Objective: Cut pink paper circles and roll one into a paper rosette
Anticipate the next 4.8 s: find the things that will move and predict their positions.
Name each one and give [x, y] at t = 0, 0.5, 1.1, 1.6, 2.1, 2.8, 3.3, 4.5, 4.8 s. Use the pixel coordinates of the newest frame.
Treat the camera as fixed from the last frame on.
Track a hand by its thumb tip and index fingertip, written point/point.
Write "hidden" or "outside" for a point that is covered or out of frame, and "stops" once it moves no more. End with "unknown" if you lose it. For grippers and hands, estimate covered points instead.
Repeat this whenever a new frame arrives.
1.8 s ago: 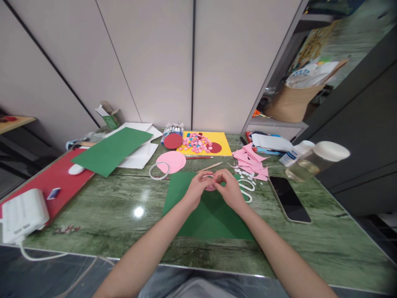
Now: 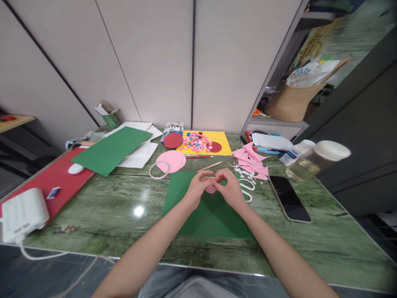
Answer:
right hand: [214, 181]/[216, 181] [214, 181]/[209, 178] [214, 182]/[208, 179] [215, 182]/[216, 182] [213, 181]/[208, 179] [214, 181]/[209, 178] [214, 182]/[213, 180] [214, 181]/[211, 178] [213, 182]/[209, 179]

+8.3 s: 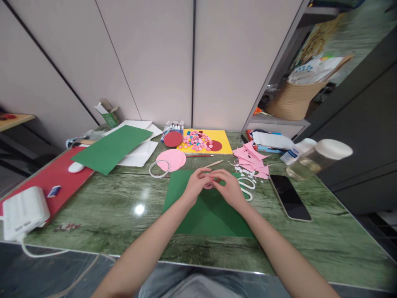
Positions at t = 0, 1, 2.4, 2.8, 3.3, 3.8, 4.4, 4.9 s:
right hand: [214, 181]/[208, 178] [215, 181]/[212, 178] [214, 180]/[216, 181] [213, 182]/[210, 179] [214, 181]/[211, 179] [215, 182]/[209, 179] [214, 180]/[217, 180] [213, 183]/[208, 180]

